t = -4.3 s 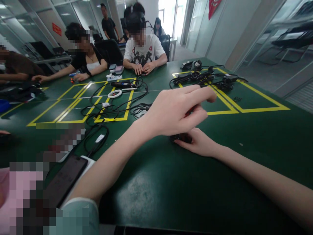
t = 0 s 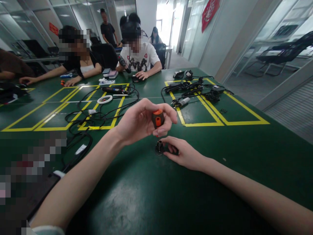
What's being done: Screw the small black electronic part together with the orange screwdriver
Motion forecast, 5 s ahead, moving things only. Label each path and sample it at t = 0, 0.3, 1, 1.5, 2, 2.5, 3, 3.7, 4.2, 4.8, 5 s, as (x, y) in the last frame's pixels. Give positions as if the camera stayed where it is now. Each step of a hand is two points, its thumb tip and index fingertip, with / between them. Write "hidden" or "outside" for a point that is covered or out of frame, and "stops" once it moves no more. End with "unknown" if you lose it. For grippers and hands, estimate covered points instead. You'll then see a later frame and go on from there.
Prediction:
orange and black screwdriver: (158, 122) (160, 124) (161, 127) (162, 127) (163, 127) (164, 130) (165, 126) (162, 129) (161, 130) (161, 128) (163, 126)
left hand: (161, 104)/(174, 123) (165, 107)/(169, 123) (166, 108)/(167, 120) (168, 107)/(175, 127) (171, 107)/(179, 127) (178, 112)/(190, 124) (177, 108)/(184, 119) (173, 113)/(169, 122) (173, 115)/(169, 120) (175, 113)/(175, 118) (170, 107)/(175, 127)

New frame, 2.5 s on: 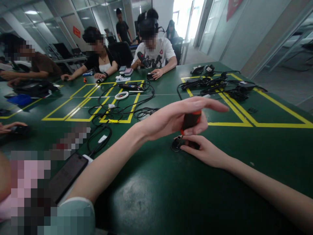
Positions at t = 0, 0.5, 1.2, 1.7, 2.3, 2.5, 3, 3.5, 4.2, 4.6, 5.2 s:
orange and black screwdriver: (190, 123) (192, 119) (188, 121) (186, 123) (186, 120) (190, 119) (186, 117) (187, 118) (186, 121) (187, 118) (197, 124)
small black electronic part: (182, 144) (182, 143) (181, 144) (181, 144) (181, 143) (181, 144) (180, 144) (181, 143) (181, 144) (181, 144) (189, 145)
left hand: (210, 103)/(221, 117) (208, 99)/(213, 112) (204, 105)/(195, 115) (202, 107)/(195, 113) (205, 105)/(203, 111) (200, 99)/(202, 120) (198, 95)/(197, 119) (197, 98)/(199, 120) (219, 102)/(188, 127) (218, 94)/(188, 122) (229, 103)/(199, 129)

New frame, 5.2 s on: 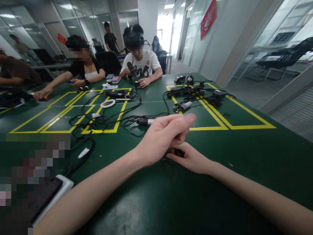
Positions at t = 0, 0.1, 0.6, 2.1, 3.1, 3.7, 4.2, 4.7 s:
orange and black screwdriver: (176, 134) (178, 135) (172, 137) (168, 141) (169, 137) (167, 128) (171, 139) (165, 134)
small black electronic part: (176, 153) (174, 153) (168, 153) stops
left hand: (200, 114)/(179, 139) (197, 114)/(184, 141) (195, 121)/(181, 128) (201, 132)/(179, 133) (198, 129)/(173, 125) (186, 104)/(171, 130) (196, 128)/(180, 133) (189, 121)/(181, 125)

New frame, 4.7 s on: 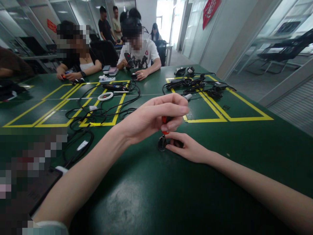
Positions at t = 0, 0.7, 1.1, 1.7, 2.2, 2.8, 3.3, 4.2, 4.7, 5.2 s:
orange and black screwdriver: (165, 123) (172, 130) (169, 126) (173, 121) (178, 120) (183, 112) (190, 109) (193, 111) (197, 113) (195, 111)
small black electronic part: (167, 143) (168, 142) (162, 144) (161, 140) (159, 137) (164, 137) stops
left hand: (190, 110)/(182, 114) (189, 122)/(183, 124) (189, 119)/(171, 114) (156, 151)/(169, 137) (164, 150)/(167, 142) (173, 148)/(170, 140) (169, 148)/(173, 141) (168, 147)/(174, 136) (170, 148)/(173, 138) (171, 149)/(171, 140)
right hand: (165, 146)/(160, 141) (166, 147)/(161, 138) (167, 132)/(170, 120) (168, 125)/(161, 112) (176, 116)/(164, 112) (187, 97)/(176, 100) (197, 85)/(186, 100) (195, 92)/(193, 106) (197, 92)/(195, 108) (205, 78)/(193, 106)

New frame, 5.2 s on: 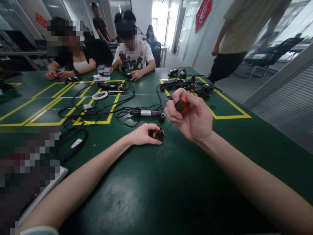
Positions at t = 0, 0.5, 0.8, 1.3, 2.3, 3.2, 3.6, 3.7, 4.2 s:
right hand: (186, 80)/(179, 104) (188, 82)/(180, 105) (183, 78)/(178, 107) (186, 76)/(179, 109) (180, 86)/(178, 110) (185, 86)/(182, 107) (189, 85)/(182, 107) (185, 89)/(181, 106) (186, 85)/(182, 105)

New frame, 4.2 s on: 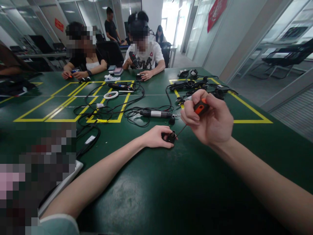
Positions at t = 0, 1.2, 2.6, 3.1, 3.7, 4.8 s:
right hand: (208, 86)/(199, 107) (207, 83)/(200, 108) (215, 82)/(202, 108) (216, 81)/(205, 107) (211, 82)/(201, 106) (211, 82)/(201, 108)

